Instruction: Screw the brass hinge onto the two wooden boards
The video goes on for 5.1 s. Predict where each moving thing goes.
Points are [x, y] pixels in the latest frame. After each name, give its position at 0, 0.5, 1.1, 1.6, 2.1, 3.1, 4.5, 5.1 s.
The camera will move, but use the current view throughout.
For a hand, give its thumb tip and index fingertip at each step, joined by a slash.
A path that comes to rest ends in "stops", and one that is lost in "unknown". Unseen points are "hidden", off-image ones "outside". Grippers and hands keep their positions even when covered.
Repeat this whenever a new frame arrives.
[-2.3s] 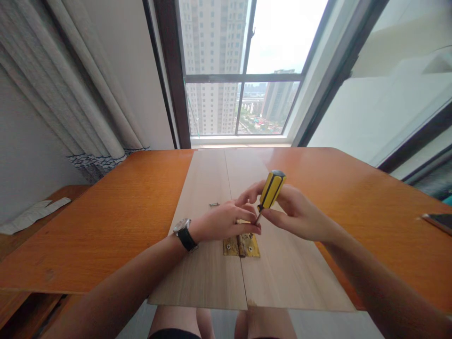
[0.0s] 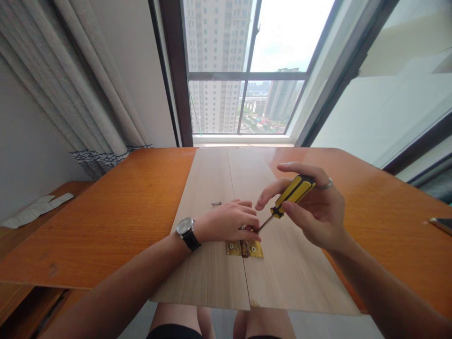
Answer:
yellow and black screwdriver: [284, 202] [273, 201] [272, 200] [281, 202] [256, 197] [275, 196] [282, 192] [278, 192]
left hand: [263, 243]/[250, 237] [254, 235]/[249, 239] [258, 237]/[248, 239] [257, 237]/[252, 242] [260, 237]/[249, 239] [253, 195]/[253, 211] [263, 236]/[269, 226] [259, 233]/[273, 226]
right hand: [280, 202]/[279, 168] [266, 209]/[305, 151] [262, 212]/[306, 156] [281, 206]/[287, 158] [258, 214]/[265, 165] [280, 188]/[291, 148] [276, 181]/[285, 147] [270, 189]/[284, 143]

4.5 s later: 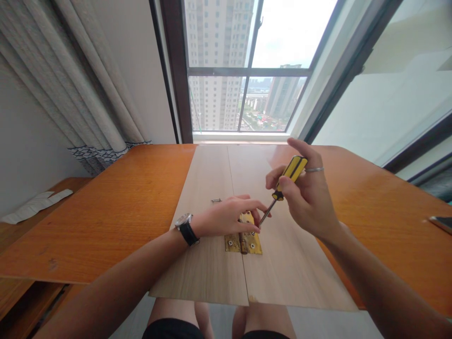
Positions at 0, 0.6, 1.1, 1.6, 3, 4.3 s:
yellow and black screwdriver: [282, 188] [278, 188] [281, 192] [284, 191] [314, 161] [272, 203]
left hand: [262, 233]/[268, 223] [258, 229]/[272, 222] [256, 231]/[270, 229] [259, 232]/[268, 229] [241, 196]/[246, 188] [240, 205]/[238, 209]
right hand: [276, 178]/[286, 143] [270, 185]/[286, 139] [274, 190]/[281, 154] [283, 189]/[289, 141] [319, 150]/[347, 121] [271, 198]/[274, 162]

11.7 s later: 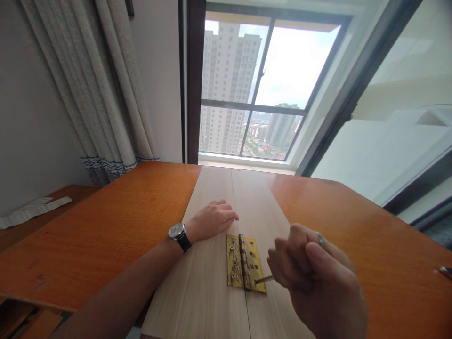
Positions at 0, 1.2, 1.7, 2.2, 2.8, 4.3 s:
yellow and black screwdriver: [293, 269] [280, 258] [278, 251] [286, 256] [275, 245] [280, 247]
left hand: [234, 220]/[236, 225] [234, 220]/[238, 222] [240, 227]/[245, 220] [242, 228]/[248, 219] [242, 222]/[249, 216] [240, 215]/[246, 210]
right hand: [301, 238]/[309, 277] [282, 224]/[292, 264] [270, 229]/[273, 259] [287, 238]/[290, 274] [271, 221]/[284, 253] [281, 211]/[286, 243]

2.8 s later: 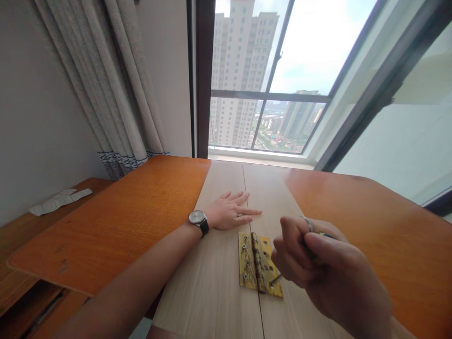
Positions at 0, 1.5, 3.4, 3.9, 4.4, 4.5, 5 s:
yellow and black screwdriver: [300, 258] [306, 260] [303, 310] [333, 291] [378, 264] [354, 235] [292, 226]
brass hinge: [258, 264] [258, 264] [254, 247] [255, 246] [254, 241] stops
light wooden board: [218, 243] [218, 243] [218, 230] stops
light wooden board: [291, 250] [291, 250] [292, 242] [290, 240] [286, 236] stops
left hand: [254, 222]/[262, 215] [252, 214]/[258, 208] [247, 208]/[252, 203] stops
right hand: [296, 229]/[311, 267] [309, 217]/[314, 255] [249, 316]/[243, 305] unknown

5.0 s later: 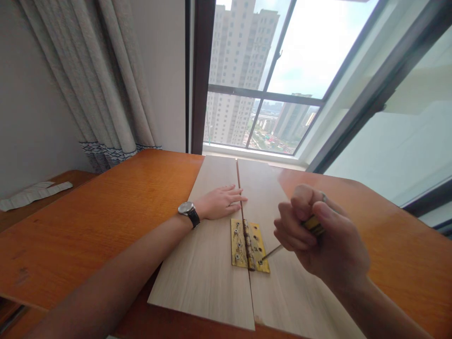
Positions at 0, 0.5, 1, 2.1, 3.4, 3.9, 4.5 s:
yellow and black screwdriver: [298, 235] [304, 242] [309, 249] [307, 243] [293, 243] [289, 233] [289, 241]
left hand: [242, 207]/[247, 201] [243, 209]/[251, 201] [242, 208]/[249, 201] [241, 207]/[247, 200] [228, 208]/[235, 210] stops
right hand: [313, 199]/[308, 223] [319, 211]/[308, 234] [328, 227]/[315, 251] [378, 230]/[307, 231] [320, 228]/[281, 238] [304, 222]/[290, 228] [306, 211]/[278, 248]

